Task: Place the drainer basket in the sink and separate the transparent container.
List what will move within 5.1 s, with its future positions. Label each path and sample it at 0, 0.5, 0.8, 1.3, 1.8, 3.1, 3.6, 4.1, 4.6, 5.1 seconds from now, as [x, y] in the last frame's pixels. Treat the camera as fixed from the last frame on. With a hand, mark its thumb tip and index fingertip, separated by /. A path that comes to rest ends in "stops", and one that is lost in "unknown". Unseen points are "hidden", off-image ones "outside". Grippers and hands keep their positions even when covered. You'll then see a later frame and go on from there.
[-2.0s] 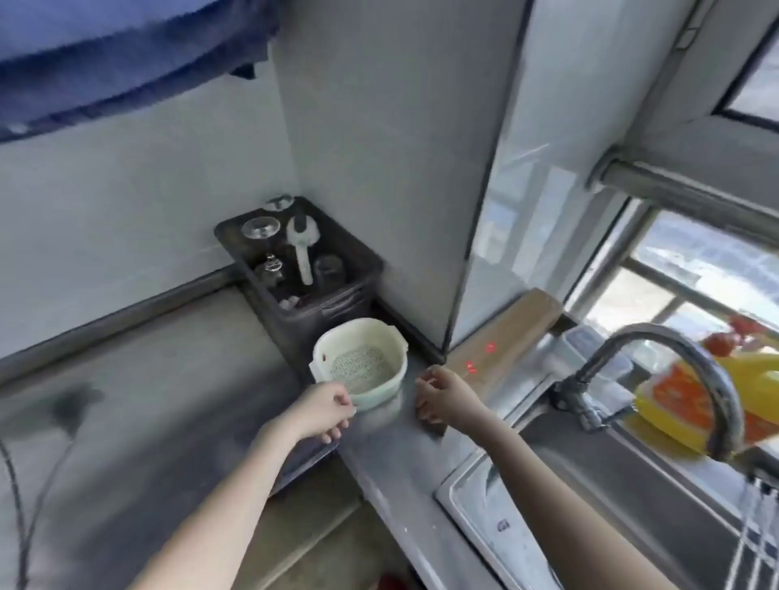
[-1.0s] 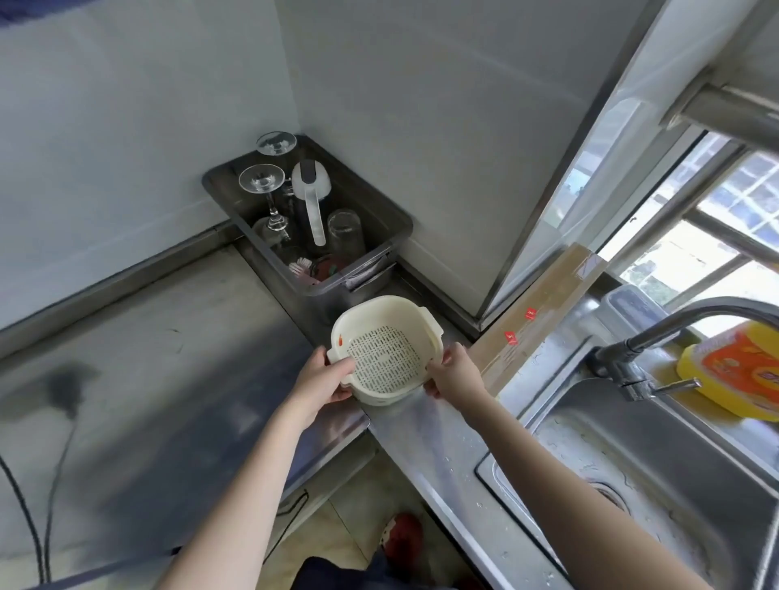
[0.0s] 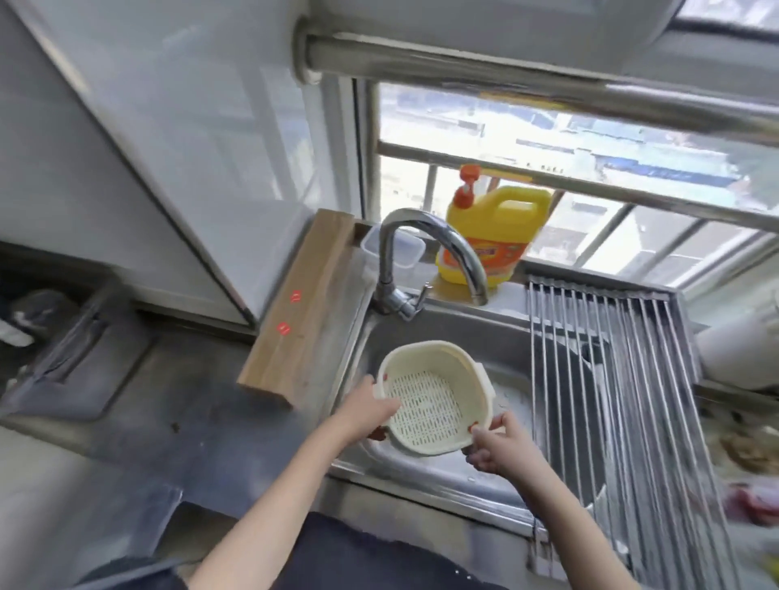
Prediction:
cream drainer basket: [433, 397] [451, 395] [446, 386] [445, 377] [460, 375] [516, 296] [527, 332] [533, 346] [556, 301] [556, 301]
mint green drainer basket: hidden hidden hidden hidden hidden [433, 409] [433, 411] [439, 406] [450, 405] [533, 423]
left hand: [396, 401]/[391, 389] [412, 416]/[404, 403] [408, 412]/[389, 378] [395, 404]/[393, 398] [417, 403]/[415, 394] [398, 400]/[396, 397] [395, 399]/[394, 397] [406, 389]/[406, 387] [403, 391]/[404, 389] [413, 406]/[402, 398]
right hand: [475, 434]/[485, 432] [481, 433]/[479, 432] [468, 438]/[475, 430] [473, 421]/[484, 413] [466, 429]/[491, 427] [492, 382]/[493, 391] [507, 414]/[499, 410] [491, 441]/[492, 426] [495, 423]/[486, 430] [520, 456]/[501, 462]

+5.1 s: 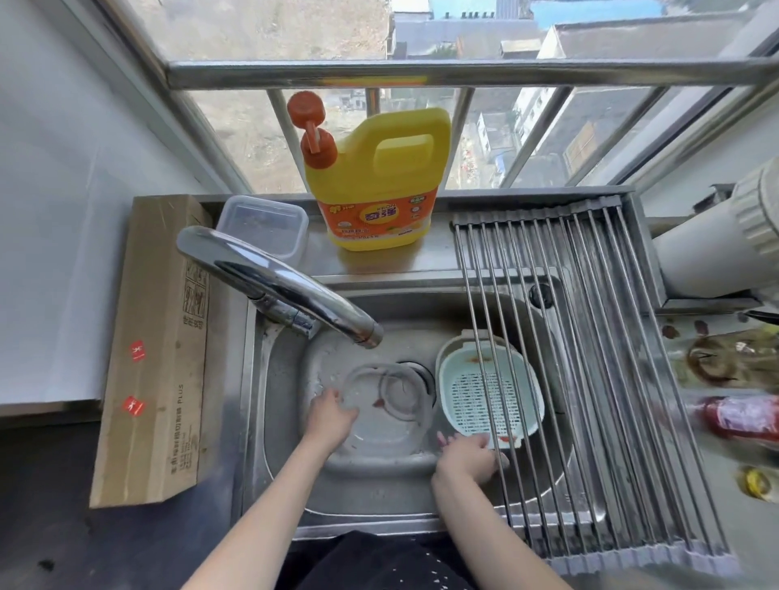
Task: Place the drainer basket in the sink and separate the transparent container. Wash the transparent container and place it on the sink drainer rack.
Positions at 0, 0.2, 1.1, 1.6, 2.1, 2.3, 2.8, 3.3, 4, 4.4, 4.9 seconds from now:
transparent plastic container: [383, 408] [385, 407] [368, 376] [411, 316] [384, 269] [374, 262] [369, 274] [350, 405] [384, 395] [407, 384] [413, 376]
chrome faucet lever: [308, 325] [308, 325] [308, 325] [308, 325] [308, 325] [308, 325] [308, 325] [308, 325] [313, 319] [330, 316] [330, 316]
left hand: [354, 410]/[341, 399] [350, 413]/[335, 401] [337, 425]/[345, 438] [338, 335]/[346, 374] [301, 292]/[314, 309] [289, 277]/[291, 304] [277, 276]/[276, 323] [302, 417]/[285, 446] [321, 400]/[320, 412] [354, 378]/[339, 404] [348, 375]/[348, 389]
right hand: [481, 433]/[463, 438] [457, 428]/[443, 437] [480, 325]/[467, 308] outside [220, 112]/[274, 157] [211, 107]/[270, 150] [171, 21]/[237, 74] [320, 294]/[308, 276] [314, 327]/[314, 326] [406, 367]/[383, 383] [389, 420]/[370, 384]

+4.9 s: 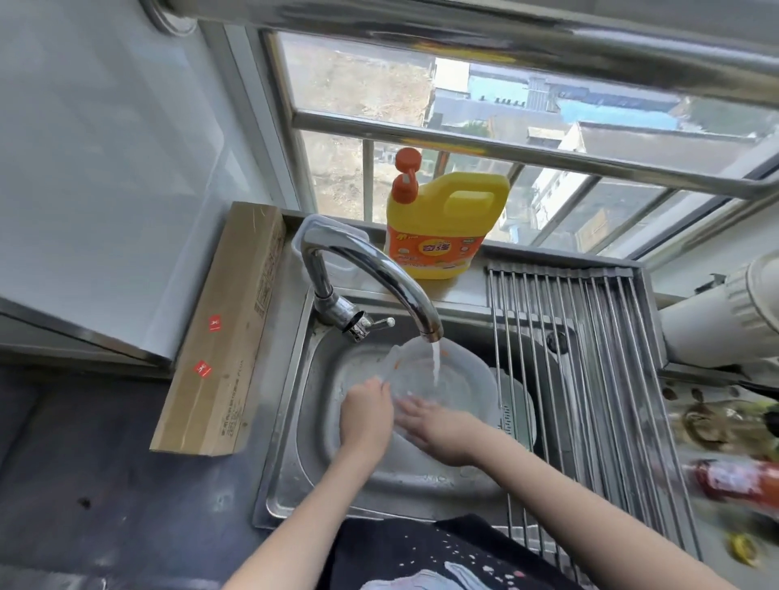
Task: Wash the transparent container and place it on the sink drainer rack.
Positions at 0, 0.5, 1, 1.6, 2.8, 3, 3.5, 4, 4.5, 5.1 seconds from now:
transparent plastic container: [441, 389] [436, 379] [434, 380] [429, 383] [418, 369] [417, 363] [416, 374] [425, 356] [430, 373] [440, 374]
left hand: [385, 378]/[380, 392] [404, 391]/[406, 415] [404, 422]/[413, 417] [395, 427]/[407, 417] [381, 392]/[389, 401] [388, 391]/[394, 401] [388, 400]/[390, 402] [421, 396]/[426, 396] [384, 390]/[394, 403] unknown
right hand: [413, 427]/[398, 393] [403, 404]/[397, 377] [411, 426]/[405, 408] [424, 430]/[399, 417] [437, 415]/[435, 371] [417, 431]/[403, 404] [439, 410]/[425, 371] [435, 409]/[439, 382] [461, 453]/[453, 440] [387, 389]/[401, 388]

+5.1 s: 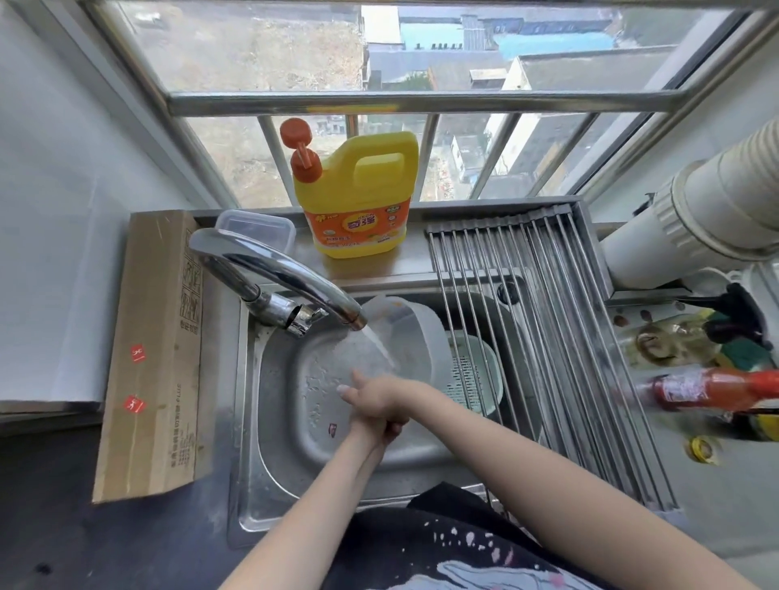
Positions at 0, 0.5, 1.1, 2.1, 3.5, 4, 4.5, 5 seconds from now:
transparent plastic container: [396, 350] [395, 350] [407, 352] [374, 368] [365, 356] [361, 343] [374, 345] [382, 359]
right hand: [342, 378]/[360, 372] [360, 370]/[373, 365] [353, 356]/[366, 350] [393, 415]/[372, 409] [407, 416]/[386, 395] [376, 404]/[353, 394] [399, 362]/[392, 325] [411, 395]/[402, 383]

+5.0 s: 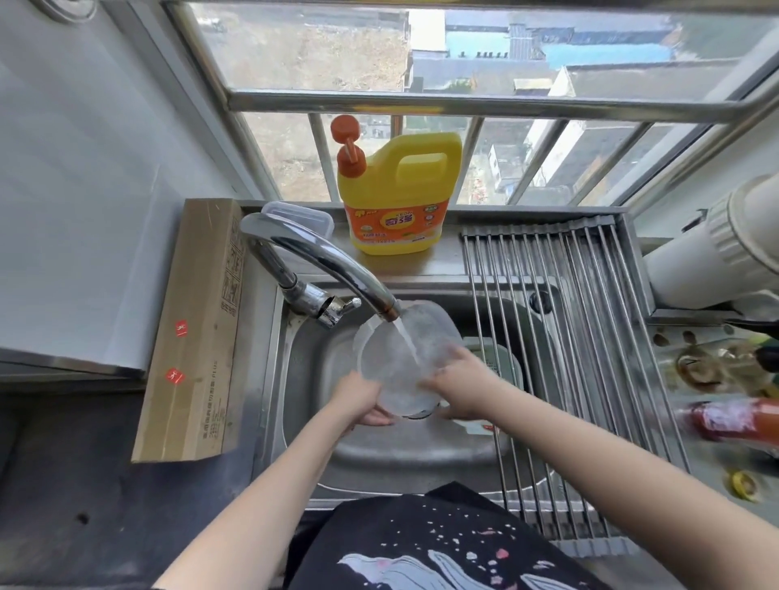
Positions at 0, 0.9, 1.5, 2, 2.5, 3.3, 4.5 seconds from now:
transparent plastic container: [408, 356] [405, 336] [396, 369] [410, 359] [395, 361] [426, 400] [403, 366]
left hand: [381, 392]/[387, 399] [383, 369]/[382, 379] [328, 326]/[346, 387] [360, 338]/[361, 393] [348, 398]/[354, 396] [327, 350]/[327, 363] [306, 350]/[315, 343]
right hand: [434, 395]/[425, 382] [408, 390]/[391, 380] [430, 348]/[430, 368] [394, 378]/[404, 396] [452, 334]/[469, 325] [455, 371]/[459, 348] [442, 350]/[453, 336]

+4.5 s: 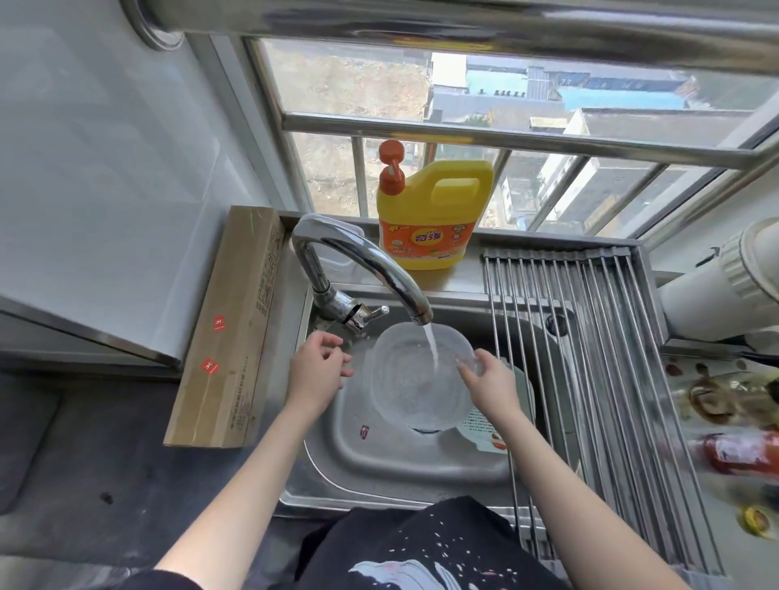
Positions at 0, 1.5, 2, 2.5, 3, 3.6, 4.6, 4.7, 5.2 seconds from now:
transparent plastic container: [421, 376] [394, 383] [416, 379] [420, 371] [430, 364] [426, 345] [408, 378] [410, 377] [412, 371]
left hand: [333, 352]/[341, 346] [384, 331]/[370, 325] [415, 325]/[424, 341] [390, 312]/[393, 340] [378, 323]/[392, 345] [374, 320]/[403, 335] [359, 337]/[375, 351] [363, 340]/[380, 355] [366, 331]/[381, 346]
right hand: [461, 363]/[471, 351] [427, 400]/[449, 420] [423, 329]/[426, 324] [434, 311]/[419, 314] [479, 341]/[465, 333] [443, 346]/[444, 314] [452, 331]/[456, 345] [445, 334]/[451, 334] [411, 345]/[451, 311]

